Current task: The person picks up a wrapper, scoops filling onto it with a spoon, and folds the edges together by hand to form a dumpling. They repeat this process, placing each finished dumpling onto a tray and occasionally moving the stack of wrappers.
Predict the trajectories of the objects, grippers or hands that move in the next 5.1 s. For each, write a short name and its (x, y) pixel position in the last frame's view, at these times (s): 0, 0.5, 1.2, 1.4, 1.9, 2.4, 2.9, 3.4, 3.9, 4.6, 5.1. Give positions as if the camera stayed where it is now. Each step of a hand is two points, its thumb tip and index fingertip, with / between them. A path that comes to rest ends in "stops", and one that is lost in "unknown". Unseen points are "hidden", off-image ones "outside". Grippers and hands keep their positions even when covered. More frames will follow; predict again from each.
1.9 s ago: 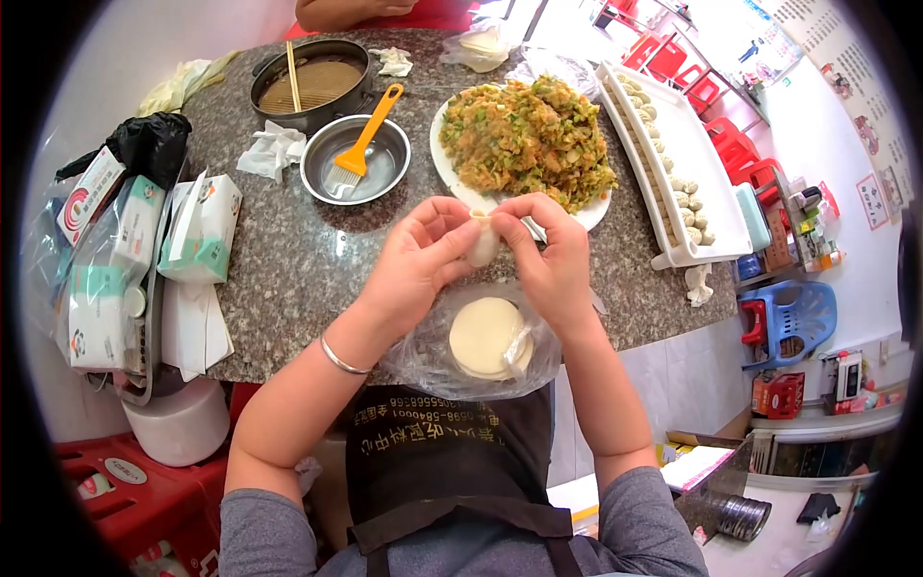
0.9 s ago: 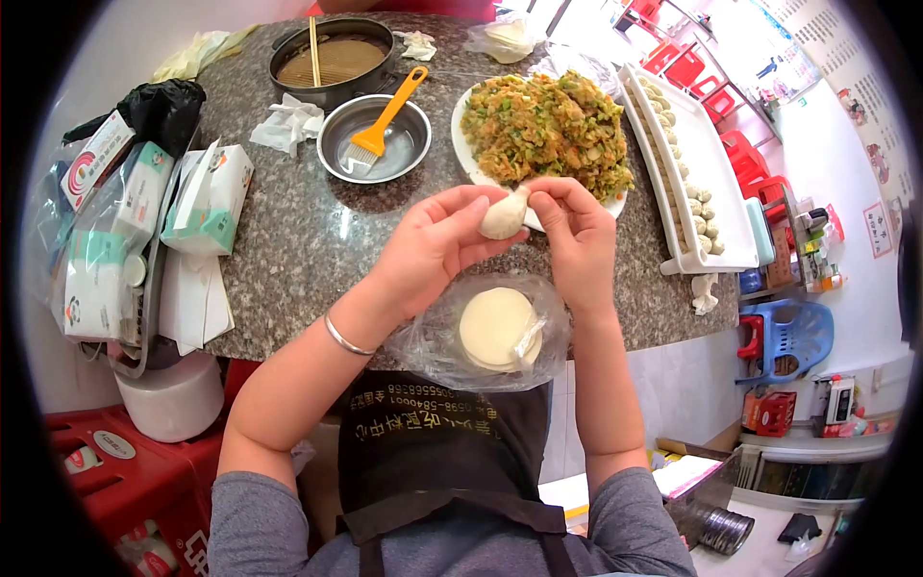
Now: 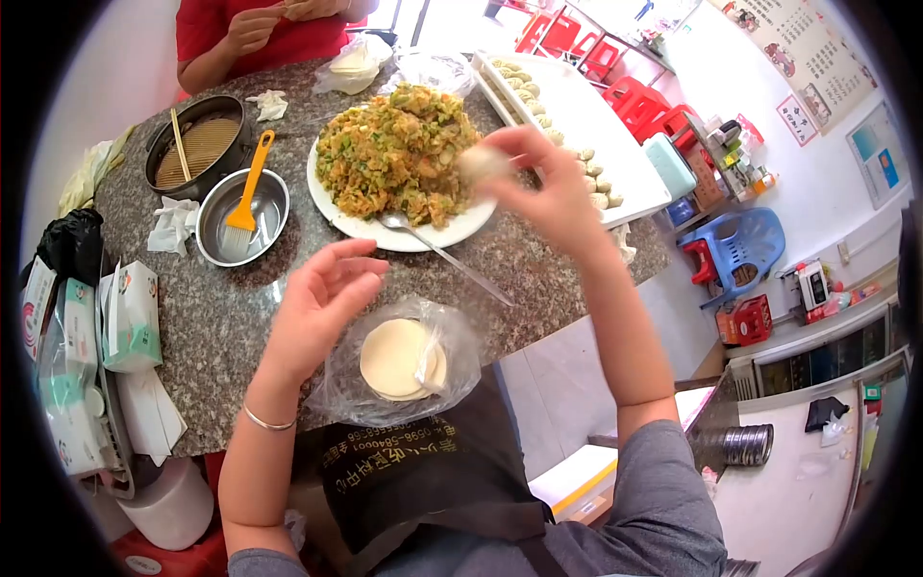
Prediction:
pleated white dumpling: (483, 166) (586, 151) hidden hidden hidden hidden hidden hidden hidden hidden hidden
round dumpling wrapper: (399, 356) (399, 356) (394, 358) (394, 355) (320, 310) (346, 270) (351, 251) (334, 243) (316, 246) (343, 232) (379, 247)
metal spoon: (444, 255) (444, 255) (444, 255) (444, 255) (444, 255) (393, 244) (384, 271) (384, 240) (388, 255) (413, 241) (403, 235)
left hand: (362, 266)/(366, 232) (393, 334)/(384, 319) (385, 350)/(370, 332) (384, 356)/(375, 341) (301, 308)/(311, 283) (318, 268)/(338, 251) (316, 231)/(355, 225) (300, 226)/(338, 220) (286, 230)/(314, 225) (342, 244)/(347, 219) (367, 267)/(370, 248)
right hand: (474, 186)/(479, 149) (577, 126)/(583, 139) (415, 333)/(412, 317) (421, 344)/(417, 332) (453, 305)/(449, 267) (437, 264)/(425, 248) (437, 299)/(424, 280) (430, 267)/(417, 252) (435, 283)/(414, 270) (443, 262)/(438, 244) (400, 242)/(394, 239)

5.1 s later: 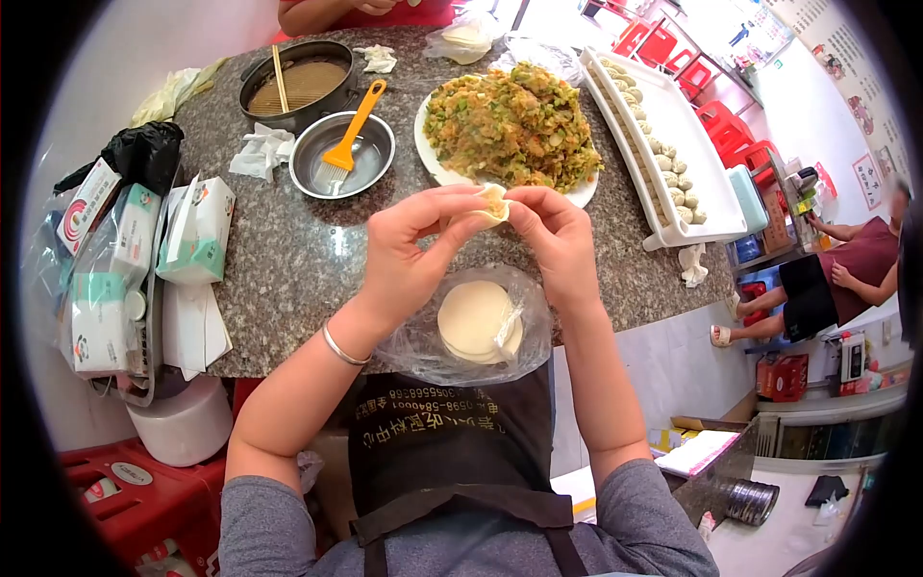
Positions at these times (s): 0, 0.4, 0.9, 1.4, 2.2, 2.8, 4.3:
round dumpling wrapper: (490, 205) (482, 198) (477, 209) (482, 218) (494, 218) (492, 223) (492, 230)
metal spoon: (508, 202) (501, 195) (492, 185) stops

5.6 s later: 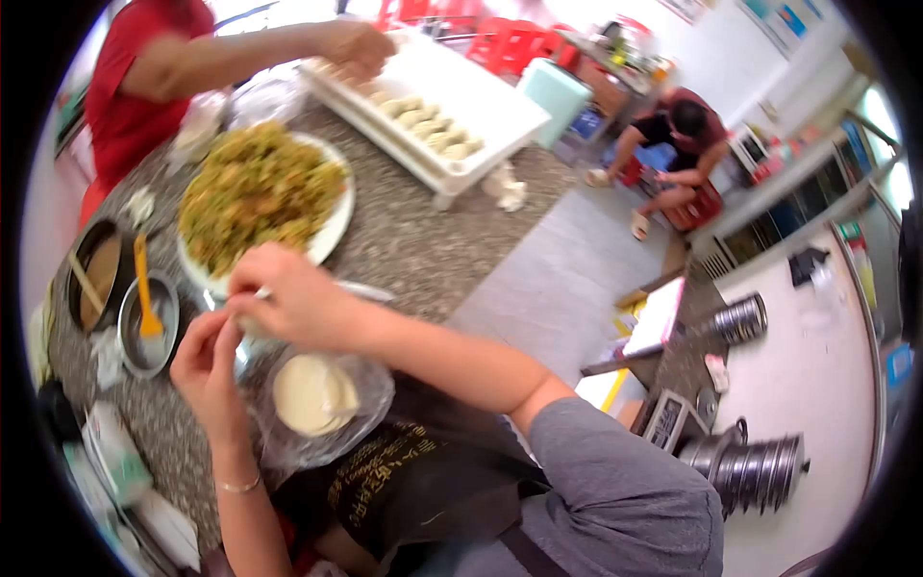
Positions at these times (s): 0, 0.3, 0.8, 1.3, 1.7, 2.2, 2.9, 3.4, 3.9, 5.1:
round dumpling wrapper: (251, 320) (241, 326) (234, 327) (233, 318) (238, 279) hidden hidden hidden hidden hidden
round dumpling wrapper: hidden hidden hidden hidden (307, 397) (307, 397) (307, 397) (308, 402) (301, 413) (253, 335)
metal spoon: (358, 290) (358, 290) (358, 290) (358, 290) (358, 290) (358, 290) (358, 290) (358, 290) (358, 290) (319, 244)
left hand: (230, 324)/(229, 312) (211, 325)/(213, 304) (208, 326)/(206, 314) (202, 323)/(232, 299) (204, 325)/(215, 290) (292, 386)/(282, 369) (292, 393)/(275, 382) (294, 409)/(287, 410) (289, 408)/(277, 411) (234, 343)/(247, 324)
right hand: (236, 307)/(246, 297) (230, 306)/(237, 299) (220, 315)/(231, 304) (232, 286)/(225, 285) (244, 310)/(233, 266) (408, 88)/(390, 84) (368, 300)/(348, 284) (324, 393)/(279, 360) (328, 387)/(297, 368) (353, 275)/(335, 258)

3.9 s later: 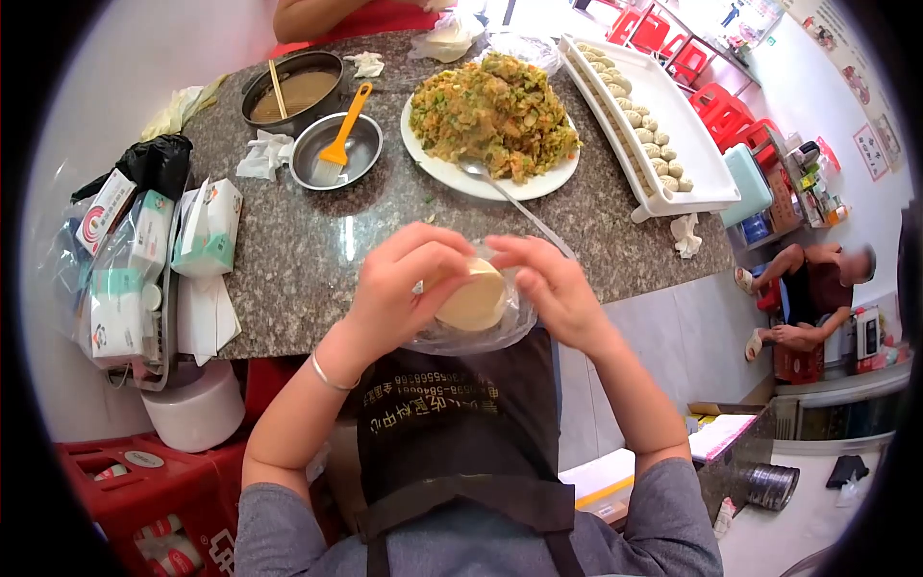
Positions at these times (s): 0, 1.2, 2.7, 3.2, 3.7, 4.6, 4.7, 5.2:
round dumpling wrapper: (470, 288) (442, 214) (458, 199) (448, 198) (441, 197) (422, 192) (424, 191) (387, 203)
metal spoon: (516, 205) (532, 183) (502, 202) (487, 207) (488, 206) (477, 195) (467, 199) (472, 207)
left hand: (464, 278)/(459, 271) (426, 208)/(442, 203) (422, 173)/(459, 172) (416, 171)/(448, 172) (410, 169)/(441, 172) (391, 167)/(419, 169) (394, 167)/(424, 171) (352, 181)/(382, 181)
right hand: (504, 284)/(487, 255) (562, 220)/(556, 198) (536, 249)/(527, 225) (525, 242)/(514, 223) (529, 246)/(516, 223) (514, 230)/(504, 208) (506, 237)/(495, 216) (521, 244)/(509, 225)

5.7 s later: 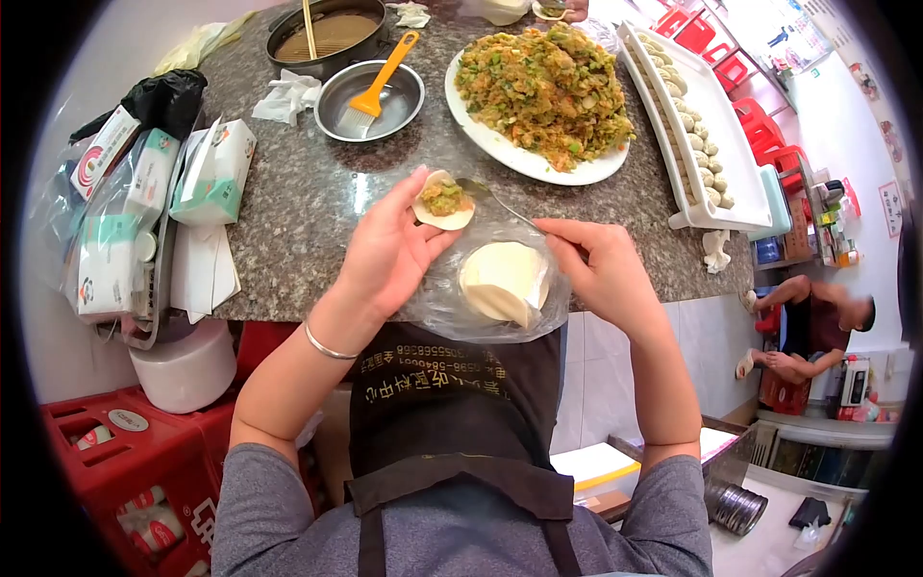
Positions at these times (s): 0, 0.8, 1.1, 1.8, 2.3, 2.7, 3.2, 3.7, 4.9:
round dumpling wrapper: (443, 201) (507, 118) (513, 115) (505, 114) (521, 125) (526, 129) (535, 137) (539, 145) (537, 153)
metal spoon: (508, 208) (562, 163) (561, 160) (556, 153) (556, 153) hidden hidden hidden hidden
left hand: (417, 169)/(446, 175) (501, 119)/(502, 99) (510, 122)/(506, 99) (506, 127)/(501, 96) (518, 141)/(515, 106) (522, 145)/(518, 107) (523, 147)/(535, 131) (527, 152)/(536, 136) (524, 152)/(529, 136)
right hand: (558, 239)/(546, 221) (585, 191)/(584, 165) (548, 141)/(544, 128) (547, 205)/(546, 203) (570, 148)/(567, 124) (554, 145)/(554, 135) stops

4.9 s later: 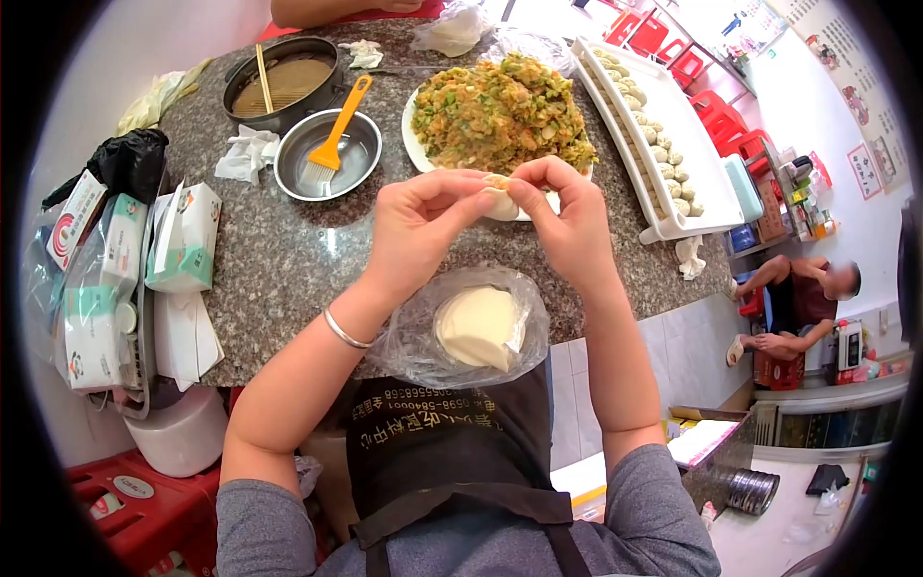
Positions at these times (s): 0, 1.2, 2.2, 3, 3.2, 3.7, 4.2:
round dumpling wrapper: (499, 199) (504, 202) (499, 214) (503, 215) (504, 219) (484, 205) (488, 207)
left hand: (485, 201)/(490, 183) (488, 201)/(492, 190) (483, 202)/(484, 196) (485, 198)/(491, 191) (488, 202)/(494, 194) (472, 187)/(479, 184) (478, 188)/(489, 179)

